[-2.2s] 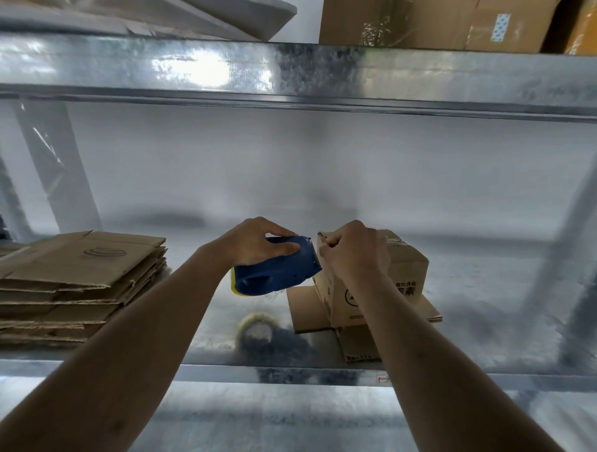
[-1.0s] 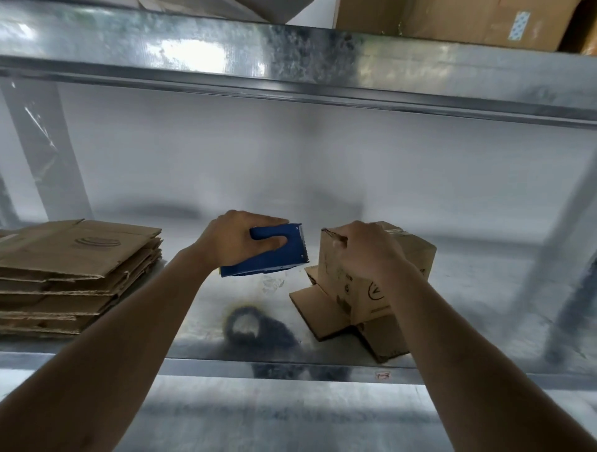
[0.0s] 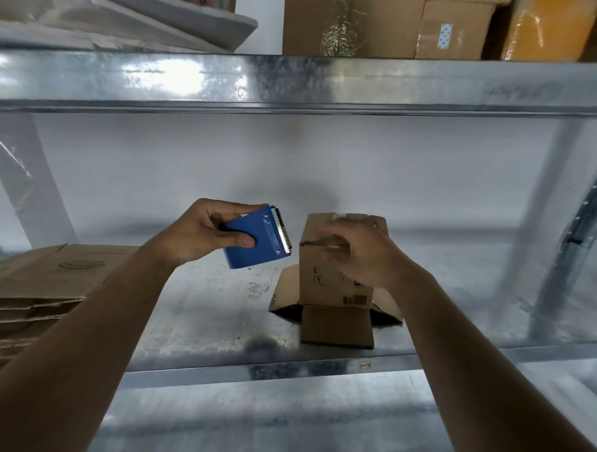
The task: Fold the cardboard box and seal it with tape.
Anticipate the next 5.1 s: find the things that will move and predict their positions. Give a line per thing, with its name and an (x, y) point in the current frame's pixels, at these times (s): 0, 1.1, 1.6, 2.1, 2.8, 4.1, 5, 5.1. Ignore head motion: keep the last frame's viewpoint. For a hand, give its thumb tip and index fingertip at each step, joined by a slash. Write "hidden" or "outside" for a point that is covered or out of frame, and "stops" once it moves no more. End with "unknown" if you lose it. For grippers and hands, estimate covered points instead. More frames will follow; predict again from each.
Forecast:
blue tape dispenser: (257, 239) (278, 236) (291, 228) (277, 221) (260, 223) (264, 237) stops
left hand: (249, 241)/(264, 206) (274, 238)/(293, 203) (302, 226)/(318, 190) (295, 219)/(314, 193) (281, 219)/(297, 196) (279, 236)/(292, 211) (271, 234)/(285, 212) (275, 236)/(287, 214)
right hand: (326, 248)/(310, 225) (327, 235)/(321, 221) (350, 224)/(347, 228) (395, 226)/(392, 232) (419, 238)/(409, 241) (386, 237)/(395, 219) (323, 243)/(322, 233) (319, 242)/(322, 233)

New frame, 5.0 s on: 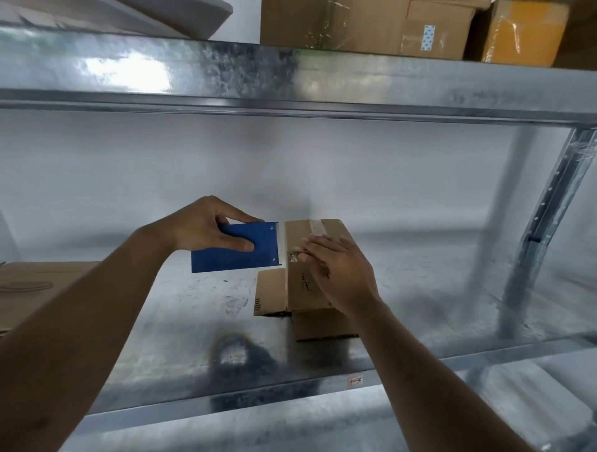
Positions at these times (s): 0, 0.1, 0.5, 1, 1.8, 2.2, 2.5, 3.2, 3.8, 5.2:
blue tape dispenser: (235, 247) (239, 250) (234, 258) (221, 263) (244, 255) (248, 250) (245, 244) (227, 243) (245, 269) (242, 265)
small printed cardboard box: (319, 275) (319, 275) (317, 276) (317, 276) (317, 274) (319, 273) (321, 273) (325, 277) (344, 290) (309, 279)
left hand: (251, 244)/(265, 220) (255, 247)/(267, 222) (247, 254)/(261, 232) (238, 259)/(253, 237) (270, 245)/(270, 228) (270, 238)/(268, 225) (260, 234)/(260, 210) (236, 237)/(241, 209) (252, 268)/(261, 231) (236, 268)/(252, 226)
right hand: (306, 252)/(305, 241) (302, 251)/(304, 241) (287, 253)/(305, 240) (286, 249)/(306, 243) (286, 256)/(300, 249) (284, 251)/(304, 248) (289, 249)/(303, 233) (307, 259)/(304, 236) (335, 271)/(321, 243) (305, 251)/(294, 231)

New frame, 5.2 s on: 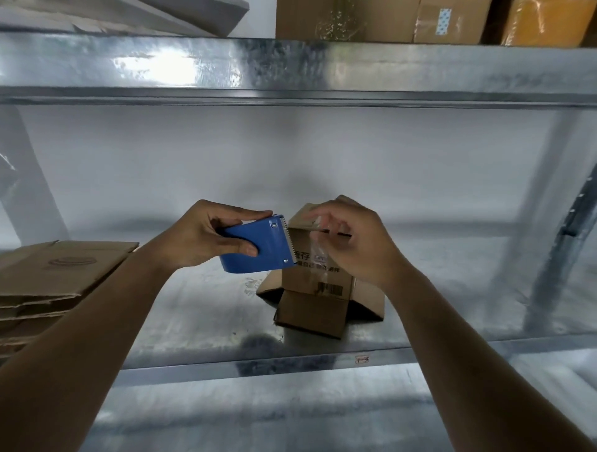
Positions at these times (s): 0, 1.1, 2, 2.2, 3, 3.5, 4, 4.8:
blue tape dispenser: (257, 245) (263, 235) (254, 211) (239, 207) (251, 218) (252, 219) (257, 220) (235, 224)
left hand: (252, 248)/(267, 209) (257, 239)/(273, 201) (261, 209)/(284, 181) (250, 206)/(269, 179) (259, 217)/(279, 194) (260, 218)/(281, 194) (262, 219)/(282, 195) (242, 225)/(261, 200)
right hand: (316, 235)/(306, 215) (307, 229)/(308, 218) (372, 221)/(366, 215) (386, 229)/(389, 228) (365, 239)/(382, 242) (364, 240)/(371, 248) (370, 223)/(366, 218) (337, 240)/(332, 232)

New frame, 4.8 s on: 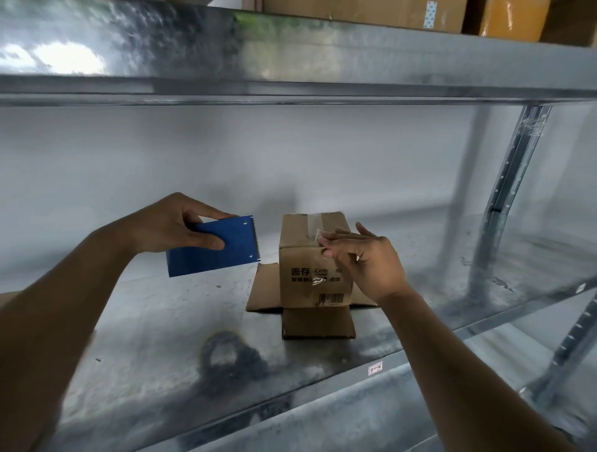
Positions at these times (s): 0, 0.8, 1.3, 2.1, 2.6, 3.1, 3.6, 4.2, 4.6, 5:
blue tape dispenser: (214, 246) (224, 258) (214, 247) (214, 254) (227, 250) (236, 252) (234, 263) (213, 290) (209, 297) (219, 304)
small printed cardboard box: (316, 272) (313, 272) (315, 269) (314, 269) (314, 270) (312, 267) (314, 269) (314, 271) (330, 278) (343, 274)
left hand: (224, 246)/(239, 213) (237, 255)/(251, 228) (226, 244)/(240, 216) (224, 251)/(239, 224) (246, 244)/(254, 220) (249, 240)/(247, 233) (245, 256)/(252, 246) (224, 284)/(223, 265) (242, 277)/(237, 249) (289, 242)/(295, 227)
right hand: (330, 247)/(321, 239) (278, 242)/(299, 227) (277, 255)/(279, 243) (278, 254)/(278, 247) (275, 259)/(280, 251) (269, 260)/(271, 253) (276, 241)/(275, 235) (287, 234)/(285, 236) (286, 252)/(296, 245) (334, 243)/(323, 230)

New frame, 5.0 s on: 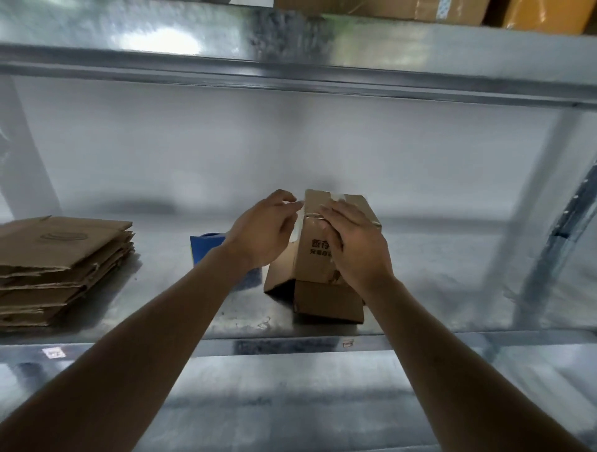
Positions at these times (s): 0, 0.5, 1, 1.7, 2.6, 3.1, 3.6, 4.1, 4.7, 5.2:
small printed cardboard box: (334, 252) (334, 257) (336, 258) (338, 257) (338, 256) (335, 257) (337, 255) (349, 254) (351, 253) (361, 256)
left hand: (290, 214)/(301, 203) (304, 230)/(312, 223) (310, 237)/(316, 223) (345, 231)/(357, 223) (346, 228)/(340, 206) (338, 232)/(329, 211) (309, 243)/(312, 206) (299, 249)/(319, 199) (308, 247)/(328, 203) (326, 238)/(332, 208)
right hand: (329, 221)/(323, 209) (330, 233)/(329, 221) (359, 237)/(358, 217) (382, 239)/(378, 225) (381, 237)/(379, 227) (366, 236)/(366, 215) (333, 231)/(351, 217) (329, 235)/(355, 223) (332, 231)/(359, 228) (359, 229)/(365, 220)

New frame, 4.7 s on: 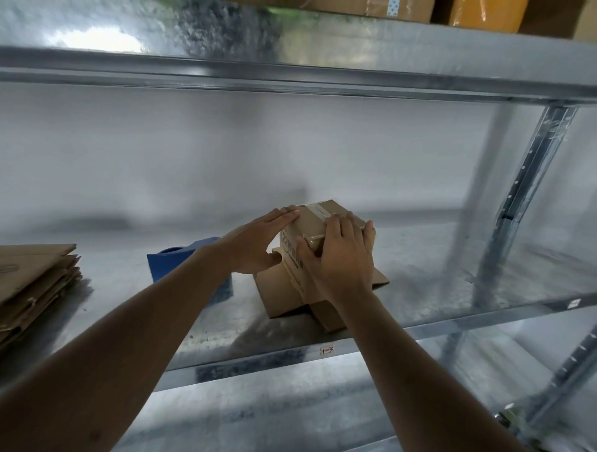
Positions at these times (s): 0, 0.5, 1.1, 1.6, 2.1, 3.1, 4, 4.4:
small printed cardboard box: (323, 256) (333, 258) (328, 255) (336, 256) (344, 262) stops
left hand: (278, 254)/(295, 206) (296, 242)/(299, 211) (292, 237)/(300, 213) (267, 234)/(291, 207) (304, 227)/(315, 214) (311, 235)/(316, 223) (317, 240)/(318, 226) (319, 240)/(319, 226)
right hand: (302, 236)/(329, 230) (328, 231)/(334, 221) (360, 239)/(342, 219) (305, 238)/(319, 224) (326, 238)/(334, 229) (318, 254)/(326, 237) (304, 249)/(326, 236) (312, 248)/(324, 238)

